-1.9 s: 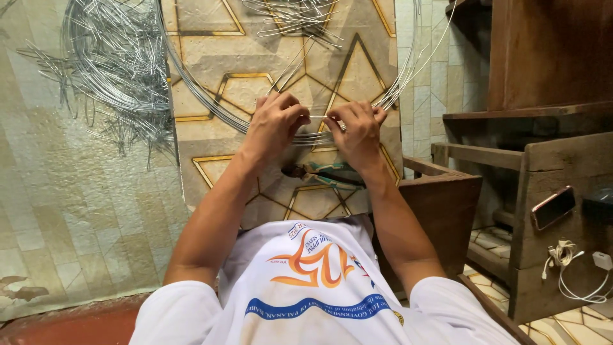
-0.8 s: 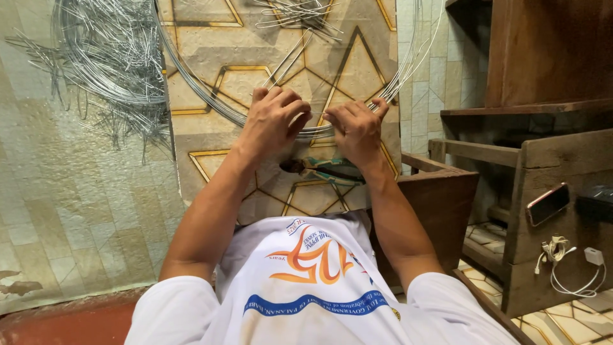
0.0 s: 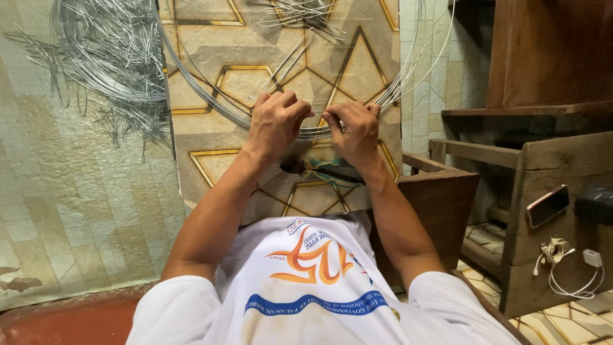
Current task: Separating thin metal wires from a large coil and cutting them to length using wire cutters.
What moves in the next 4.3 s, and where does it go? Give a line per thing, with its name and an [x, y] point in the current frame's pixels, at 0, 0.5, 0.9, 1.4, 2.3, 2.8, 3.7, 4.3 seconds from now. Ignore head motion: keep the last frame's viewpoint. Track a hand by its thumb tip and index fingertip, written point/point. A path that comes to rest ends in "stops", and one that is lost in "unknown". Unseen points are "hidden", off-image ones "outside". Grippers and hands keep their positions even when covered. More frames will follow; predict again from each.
green-handled wire cutters: [320, 170] [320, 170] [320, 170] [320, 170] [320, 170] [321, 168] [352, 145] [344, 144]
left hand: [314, 109]/[307, 113] [312, 111]/[306, 112] [305, 107]/[303, 108] [302, 105]/[300, 110] [314, 115]/[308, 118] [313, 114]/[314, 112] stops
right hand: [322, 114]/[324, 113] [322, 115]/[324, 114] [325, 114]/[329, 106] [322, 114]/[324, 112] [323, 119]/[326, 112] [328, 185]/[329, 170] [357, 154]/[354, 159] [350, 153]/[346, 159]

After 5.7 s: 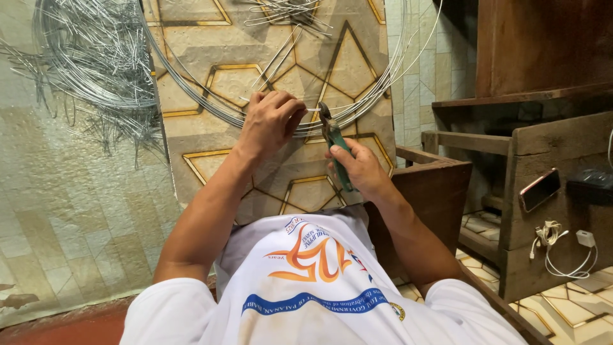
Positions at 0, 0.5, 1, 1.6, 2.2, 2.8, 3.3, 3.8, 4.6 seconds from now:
green-handled wire cutters: [334, 140] [334, 137] [334, 130] [332, 125] [330, 122] [379, 146] [484, 204] [457, 213] [332, 169]
left hand: [300, 111]/[303, 109] [304, 109]/[304, 108] [305, 106]/[307, 104] [312, 106]/[318, 101] [309, 105]/[314, 103] [310, 109]/[309, 111] stops
right hand: [333, 149]/[329, 145] [322, 156]/[331, 152] [318, 147]/[330, 153] [322, 141]/[335, 154] [322, 138]/[334, 151] [368, 163]/[374, 166] [475, 205]/[475, 206] [442, 210]/[439, 212] [352, 183]/[356, 176]

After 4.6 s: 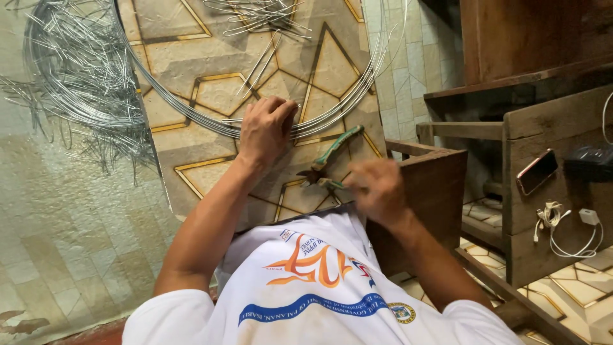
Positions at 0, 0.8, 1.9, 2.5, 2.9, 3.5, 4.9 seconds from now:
large coil of thin metal wire: [302, 129] [299, 128] [289, 132] [278, 130] stops
U-shaped bent wire piece: [259, 66] [259, 66] [266, 40] [257, 69] [264, 74] stops
left hand: [295, 111]/[295, 109] [288, 110]/[295, 104] [261, 40]/[270, 42] [250, 70]/[238, 55] [261, 74]/[254, 61] [260, 71]/[257, 66] [260, 72]/[258, 68]
right hand: [344, 180]/[347, 173] [316, 83]/[319, 73] [316, 80]/[319, 76] [277, 82]/[287, 80] stops

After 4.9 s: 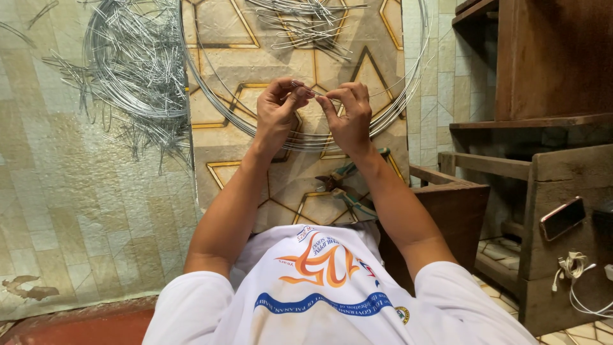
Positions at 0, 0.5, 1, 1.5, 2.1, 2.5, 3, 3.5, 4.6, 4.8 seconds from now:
U-shaped bent wire piece: [308, 90] [307, 89] [308, 89] [306, 87] [306, 87] [301, 88] [301, 87] [303, 88] [294, 84] [293, 83]
left hand: [303, 88]/[301, 84] [303, 88]/[301, 83] [302, 88]/[299, 82] [302, 88]/[300, 81] [299, 88]/[297, 84] [291, 84]/[289, 81] [285, 80]/[283, 77] [292, 84]/[293, 69] [278, 76]/[282, 69] [275, 74]/[280, 69]
right hand: [319, 96]/[329, 97] [318, 96]/[327, 97] [322, 96]/[326, 93] [322, 96]/[327, 98] [322, 94]/[328, 93] [320, 99]/[321, 95] [320, 98]/[321, 89] [326, 98]/[323, 97] [317, 100]/[318, 88] [317, 101]/[317, 87]

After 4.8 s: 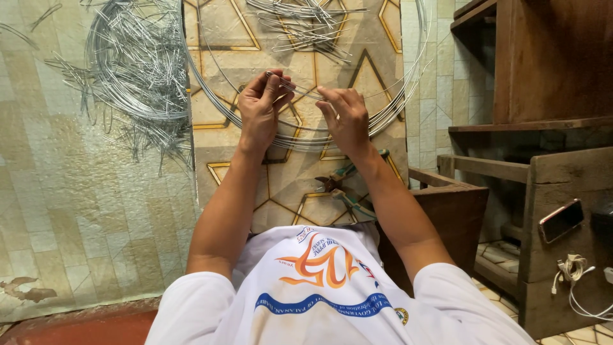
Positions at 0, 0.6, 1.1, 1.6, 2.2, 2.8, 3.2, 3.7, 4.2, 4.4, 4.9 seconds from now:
large coil of thin metal wire: [306, 144] [307, 144] [313, 144] [311, 144] [310, 143] [312, 141] [312, 143] [313, 142] [316, 141] [322, 141] [307, 144]
U-shaped bent wire piece: [293, 85] [294, 88] [291, 100] [281, 103] [278, 102] [279, 104] [276, 103] [276, 103] [273, 109] [281, 116] [216, 77]
left hand: [275, 76]/[280, 71] [277, 76]/[281, 73] [313, 107]/[319, 101] [307, 110]/[308, 105] [306, 110]/[307, 110] [310, 112]/[311, 115] [309, 113]/[310, 116] [306, 114]/[309, 116] [304, 118]/[306, 120] [309, 123]/[310, 125] [219, 79]/[217, 79]
right hand: [317, 103]/[317, 88] [323, 101]/[321, 101] [319, 106]/[321, 110] [317, 111]/[316, 113] [316, 111]/[318, 110] [320, 114]/[320, 109] [332, 113]/[329, 108] [329, 114]/[329, 112] [325, 112]/[327, 113] [322, 111]/[325, 112] [329, 119]/[328, 121]

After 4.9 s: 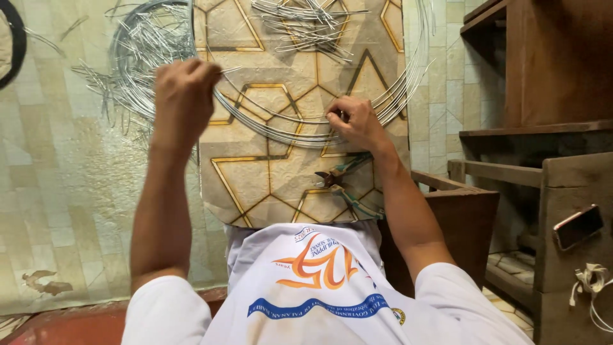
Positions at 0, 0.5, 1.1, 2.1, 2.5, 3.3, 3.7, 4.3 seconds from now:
large coil of thin metal wire: [308, 140] [314, 135] [326, 136] stops
U-shaped bent wire piece: [218, 72] [277, 69] stops
left hand: [221, 74]/[220, 74] [314, 115]/[318, 105] [323, 123]/[325, 114] [326, 114]/[326, 111] [325, 116]/[329, 114] [331, 121]/[328, 117] [332, 120]/[326, 120] [324, 118]/[325, 116]
right hand: [330, 116]/[328, 117] [327, 111]/[326, 110] [326, 110]/[323, 110] [351, 96]/[393, 78] [317, 120]/[358, 107] [329, 110]/[347, 107] [327, 110]/[341, 107] [330, 109]/[337, 110]

